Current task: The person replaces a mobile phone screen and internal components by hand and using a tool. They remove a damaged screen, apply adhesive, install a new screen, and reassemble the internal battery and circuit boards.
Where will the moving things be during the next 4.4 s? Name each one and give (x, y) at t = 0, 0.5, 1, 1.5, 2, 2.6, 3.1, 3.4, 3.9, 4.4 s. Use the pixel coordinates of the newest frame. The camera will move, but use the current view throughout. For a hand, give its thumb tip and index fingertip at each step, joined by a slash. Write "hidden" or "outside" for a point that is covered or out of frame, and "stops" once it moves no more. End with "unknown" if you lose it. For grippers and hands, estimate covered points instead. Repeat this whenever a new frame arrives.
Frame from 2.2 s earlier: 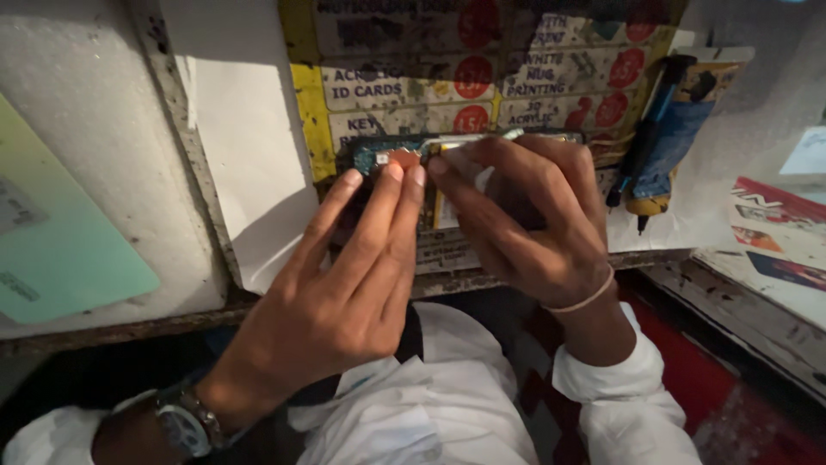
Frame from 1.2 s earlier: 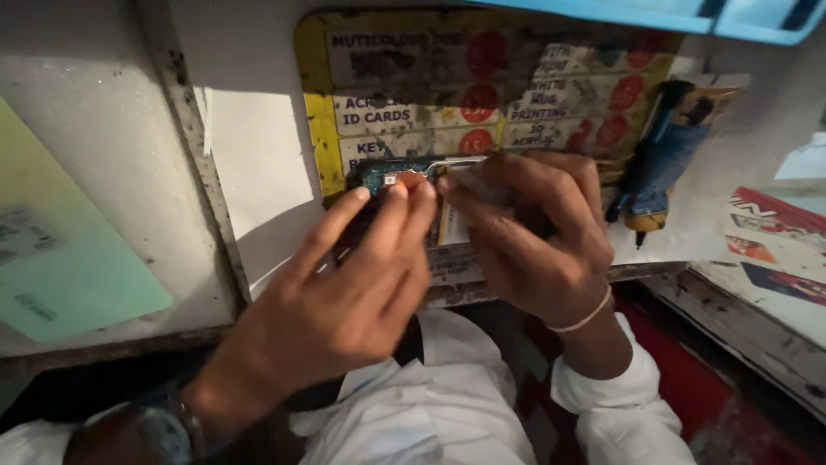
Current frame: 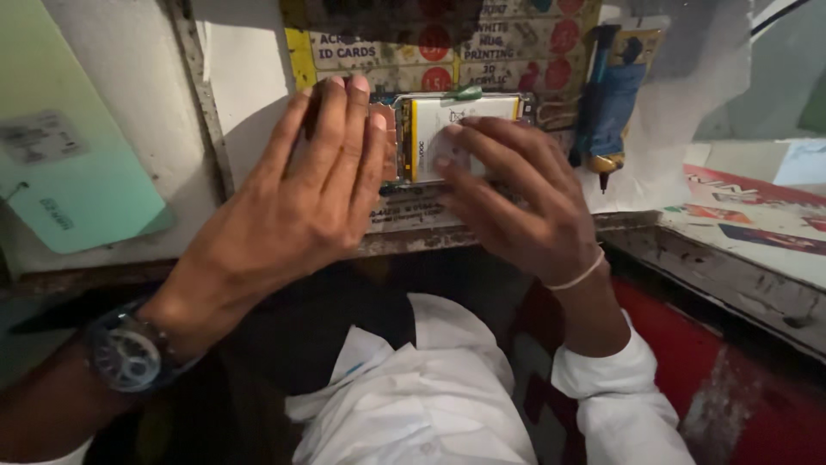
opened smartphone with exposed battery: (429, 138) (432, 144) (423, 163) stops
left hand: (346, 156)/(374, 106) (382, 184)/(399, 126) (364, 161)/(399, 137) (398, 171)/(399, 143) (398, 166)/(395, 142) stops
right hand: (442, 197)/(444, 163) (453, 161)/(445, 138) (452, 186)/(447, 152) (478, 154)/(470, 138) (468, 172)/(459, 134) (462, 174)/(460, 144) (462, 173)/(460, 148) (464, 173)/(462, 147) (471, 164)/(471, 141) (471, 168)/(468, 141)

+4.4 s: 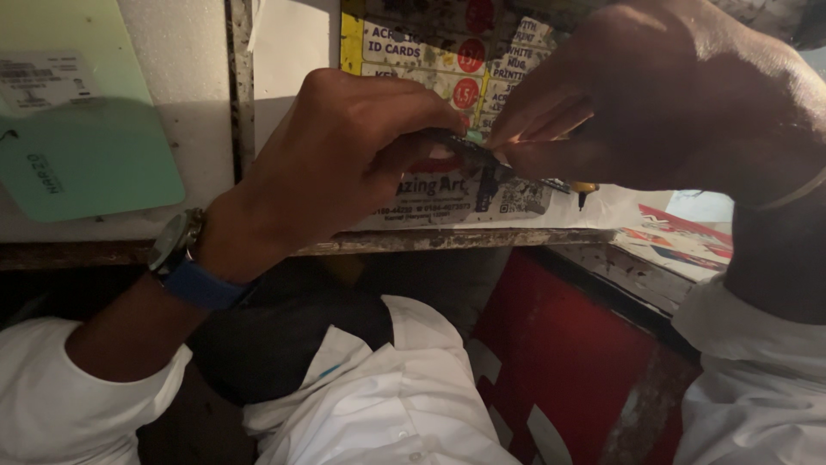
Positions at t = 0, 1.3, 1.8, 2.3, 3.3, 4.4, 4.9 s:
left hand: (446, 148)/(456, 124) (450, 150)/(454, 126) (451, 152)/(455, 128) (446, 148)/(455, 127) (450, 151)/(454, 130) (435, 141)/(466, 111) (451, 134)/(445, 109)
right hand: (518, 162)/(511, 137) (516, 162)/(515, 140) (516, 161)/(509, 138) (520, 160)/(514, 146) (520, 157)/(516, 141) (520, 182)/(534, 153) (555, 172)/(552, 125)

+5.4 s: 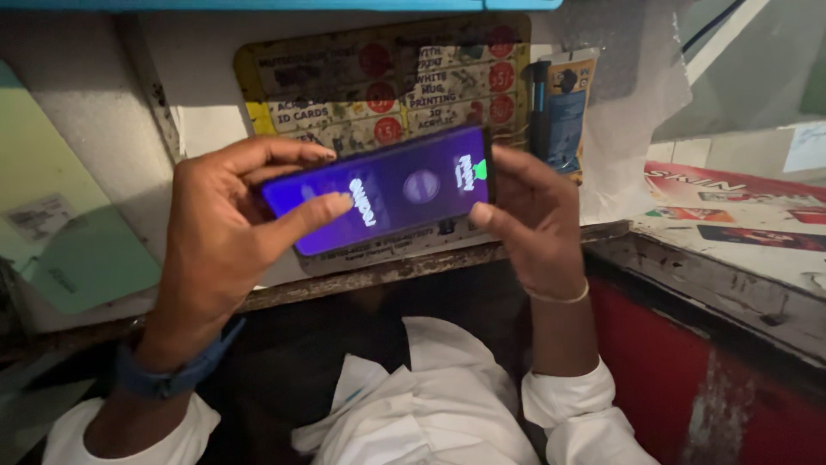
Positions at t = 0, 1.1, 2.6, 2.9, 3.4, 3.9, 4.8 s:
opened smartphone with exposed battery: (381, 194) (361, 161) (371, 166) (371, 170) (379, 167) (394, 216) (384, 195)
left hand: (339, 202)/(335, 169) (363, 119)/(352, 75) (343, 102)/(332, 81) (345, 105)/(332, 84) (367, 127)/(348, 80) (440, 278)/(453, 245) (241, 281)/(216, 264)
right hand: (475, 211)/(480, 151) (426, 133)/(429, 101) (426, 122)/(418, 109) (426, 126)/(420, 110) (439, 117)/(422, 102) (505, 183)/(446, 173) (389, 259)/(376, 154)

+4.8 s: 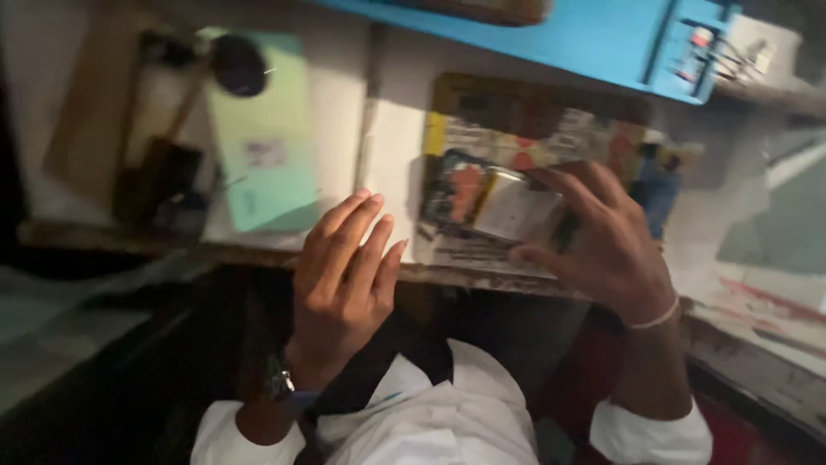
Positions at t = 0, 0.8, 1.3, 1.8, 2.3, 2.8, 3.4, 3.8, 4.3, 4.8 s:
clear amber phone case: (119, 110) (119, 110) (140, 123) (184, 156) (380, 106) (391, 62) (401, 92) stops
black phone mid-frame: (163, 136) (163, 136) (163, 136) (163, 160) (137, 154) (121, 168) (451, 243) (543, 224) (535, 208) (544, 208)
mint green phone back cover: (262, 132) (262, 132) (262, 132) (262, 132) (262, 132) (262, 132) (262, 132) (262, 132) (256, 145) (180, 148)
left hand: (391, 238)/(384, 216) (157, 227)/(66, 209) (132, 224)/(44, 217) (200, 248)/(60, 208) (176, 243)/(34, 222) (155, 264)/(6, 256) (401, 322)/(336, 246) (335, 219)/(237, 184) (273, 195)/(193, 158) (150, 197)/(142, 168)
right hand: (507, 256)/(528, 167) (421, 232)/(420, 197) (211, 132)/(172, 130) (280, 156)/(247, 155) (445, 148)/(430, 137) (451, 111)/(434, 95) (514, 241)/(503, 225) (598, 247)/(588, 232) (579, 248)/(567, 242) (551, 260)/(546, 251)

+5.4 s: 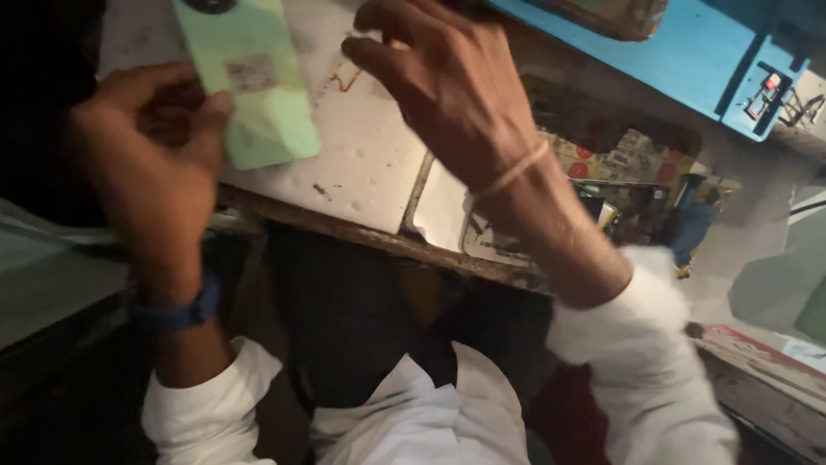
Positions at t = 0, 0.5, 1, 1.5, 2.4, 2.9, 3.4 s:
mint green phone back cover: (245, 65) (256, 67) (272, 105) stops
small copper flex cable: (343, 78) (343, 78) (339, 58) (486, 211) (526, 247) (538, 285) (642, 269)
left hand: (234, 71)/(203, 39) (238, 117)/(202, 91) (269, 121)/(254, 101) (458, 224)/(456, 197) (515, 255)/(517, 250) (539, 287)/(538, 278) (547, 262)/(563, 174)
right hand: (366, 48)/(358, 41) (389, 40)/(362, 24) (382, 38)/(367, 22) (501, 207)/(503, 190) (602, 264)/(614, 230) (544, 288)/(540, 281) (643, 279)/(638, 281)

